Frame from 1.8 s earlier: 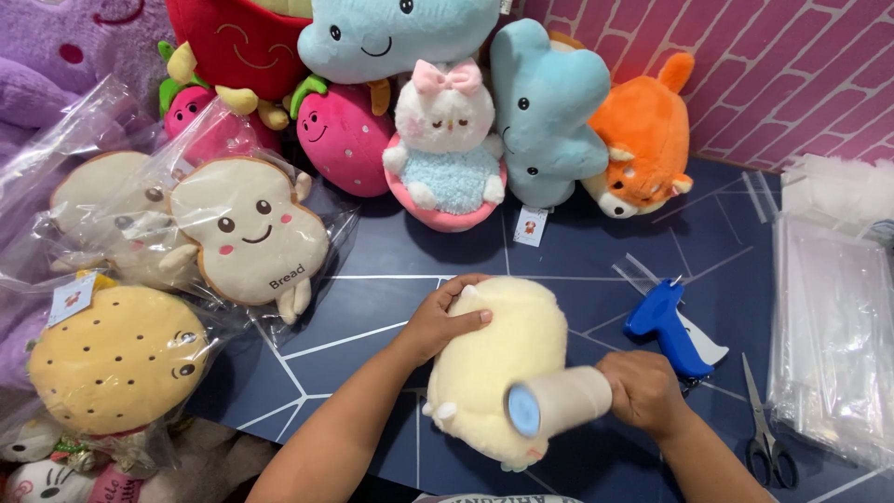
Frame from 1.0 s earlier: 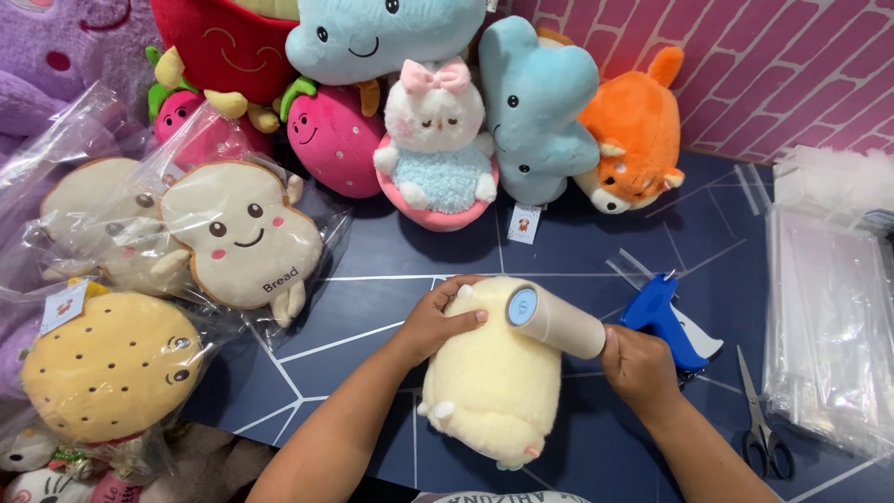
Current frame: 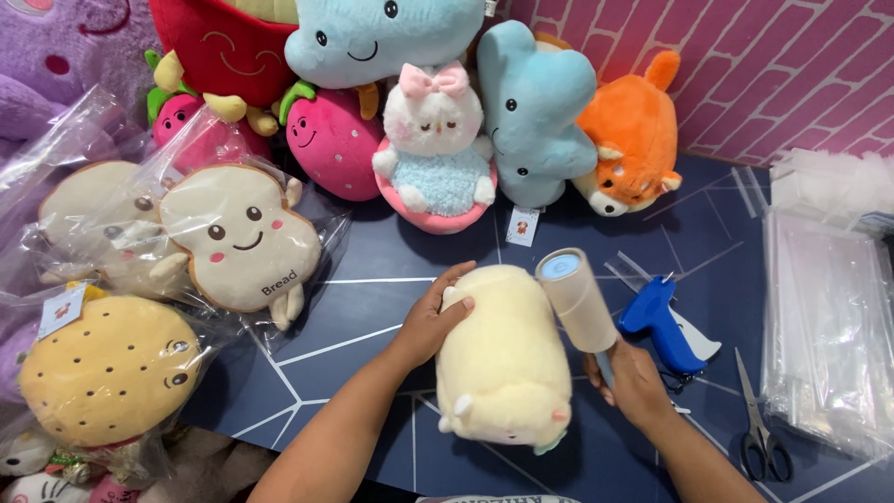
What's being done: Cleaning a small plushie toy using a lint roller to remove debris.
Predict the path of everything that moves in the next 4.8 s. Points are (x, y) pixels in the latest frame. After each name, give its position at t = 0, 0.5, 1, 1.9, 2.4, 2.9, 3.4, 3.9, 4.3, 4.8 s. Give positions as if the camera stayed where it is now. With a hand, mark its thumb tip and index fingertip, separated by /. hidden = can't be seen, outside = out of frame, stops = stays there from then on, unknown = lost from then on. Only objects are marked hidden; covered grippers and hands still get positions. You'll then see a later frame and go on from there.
pale yellow plush toy: (503, 356) (530, 336) (536, 365) (546, 305) (540, 300) (544, 312) stops
lint roller with light blue handle: (578, 303) (630, 288) (601, 265) (545, 368) (563, 366) (566, 374) (565, 378) (568, 386) (573, 380) (566, 384)
left hand: (469, 300)/(473, 266) (476, 311)/(466, 268) (493, 343)/(499, 301) (499, 284)/(500, 255) (493, 293)/(494, 263) (497, 312)/(501, 268) (503, 317)/(506, 271) stops
right hand: (612, 330)/(593, 378) (609, 352)/(624, 349) (632, 314)/(618, 315) (600, 383)/(601, 365) (618, 386)/(621, 369) (615, 386)/(622, 370) (616, 392)/(623, 382) (617, 393)/(622, 381) (618, 390)/(627, 374) (611, 393)/(620, 377)

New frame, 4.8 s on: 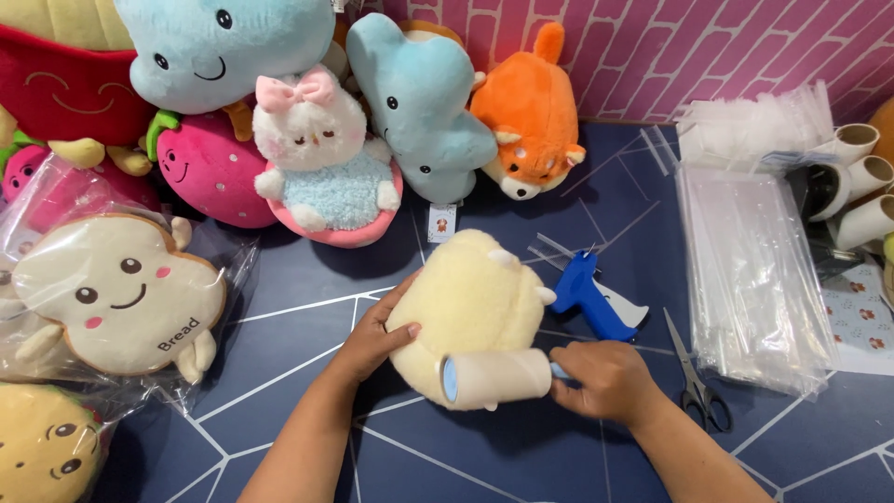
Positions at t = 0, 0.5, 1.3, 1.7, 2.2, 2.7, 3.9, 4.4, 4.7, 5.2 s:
pale yellow plush toy: (467, 313) (466, 312) (464, 321) (467, 315) (464, 314) (454, 353) (498, 377) (491, 377) (481, 380) (466, 394)
lint roller with light blue handle: (500, 377) (506, 369) (520, 314) (482, 380) (479, 386) (519, 285) (498, 296) stops
left hand: (424, 328)/(423, 271) (418, 326)/(424, 274) (421, 329)/(424, 275) (421, 329)/(423, 275) (426, 341)/(420, 280) (425, 400)/(428, 320) (491, 466)/(470, 383) (493, 469)/(447, 367) (481, 479)/(428, 344) (466, 433)/(437, 344)
right hand: (542, 379)/(551, 359) (552, 370)/(554, 362) (559, 347)/(564, 338) (529, 385)/(545, 374) (525, 390)/(540, 375) (553, 331)/(555, 329) (558, 316)/(549, 316) (529, 353)/(520, 341) (545, 357)/(533, 364) (486, 408)/(496, 336)

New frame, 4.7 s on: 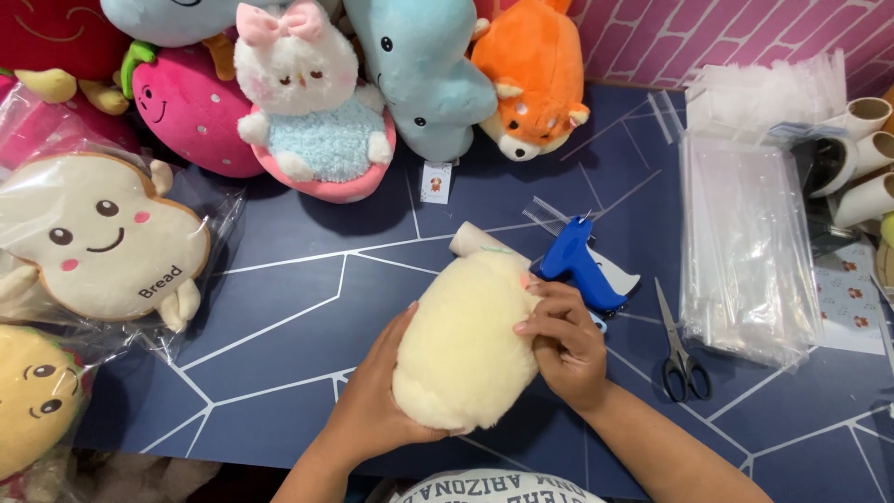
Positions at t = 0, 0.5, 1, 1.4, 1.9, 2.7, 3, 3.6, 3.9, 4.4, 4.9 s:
pale yellow plush toy: (467, 342) (451, 356) (455, 355) (454, 354) (455, 355) (446, 356) (445, 356) (442, 357) (442, 358) (432, 356) (434, 357)
left hand: (461, 437)/(415, 304) (448, 393)/(423, 305) (437, 363)/(428, 327) (437, 364)/(426, 325) (441, 368)/(430, 329) (486, 349)/(476, 338) (485, 339)/(480, 315) (481, 337)/(473, 321) (477, 333)/(471, 318) (463, 328)/(458, 316) (469, 335)/(465, 326)
right hand: (532, 322)/(519, 328) (471, 370)/(484, 300) (513, 306)/(497, 299) (503, 315)/(496, 302) (501, 325)/(496, 303) (489, 324)/(490, 319) (499, 325)/(497, 318) (491, 327)/(492, 322) (489, 324)/(490, 321) (475, 337)/(470, 319) (477, 328)/(479, 318)

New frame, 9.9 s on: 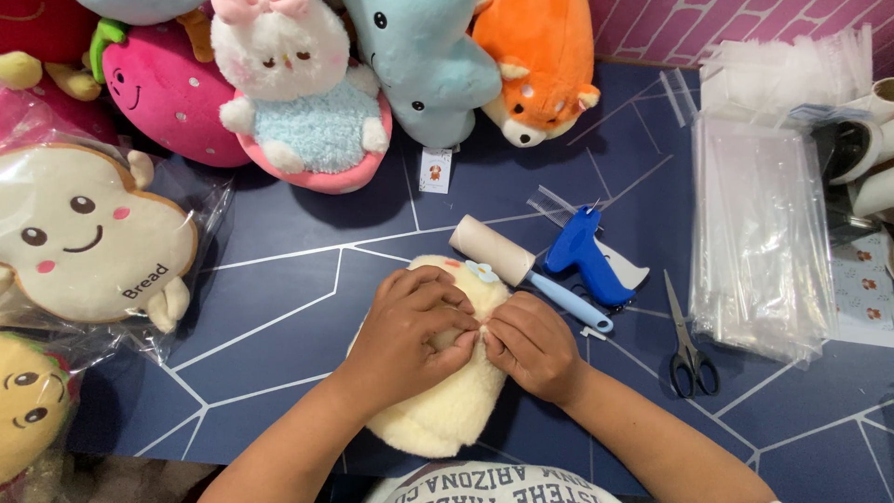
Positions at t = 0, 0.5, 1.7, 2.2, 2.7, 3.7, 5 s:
right hand: (480, 328)/(485, 322) (485, 334)/(486, 328) (477, 333)/(478, 328) (490, 320)/(486, 330) (483, 333)/(485, 331) (497, 337)/(498, 342) (575, 296)/(561, 311)

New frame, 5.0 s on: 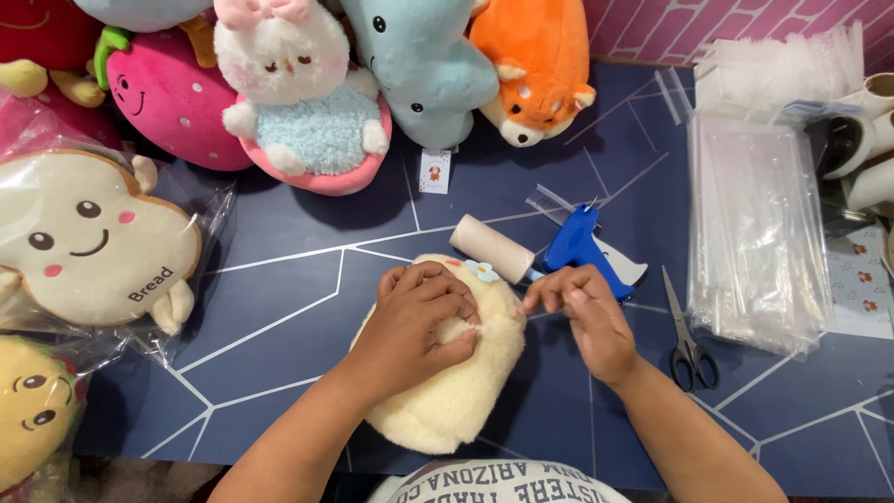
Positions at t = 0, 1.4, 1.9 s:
left hand: (477, 338)/(467, 329) (432, 306)/(465, 284) (461, 343)/(461, 289)
right hand: (575, 291)/(562, 306) (473, 457)/(446, 392) (685, 375)/(680, 354)

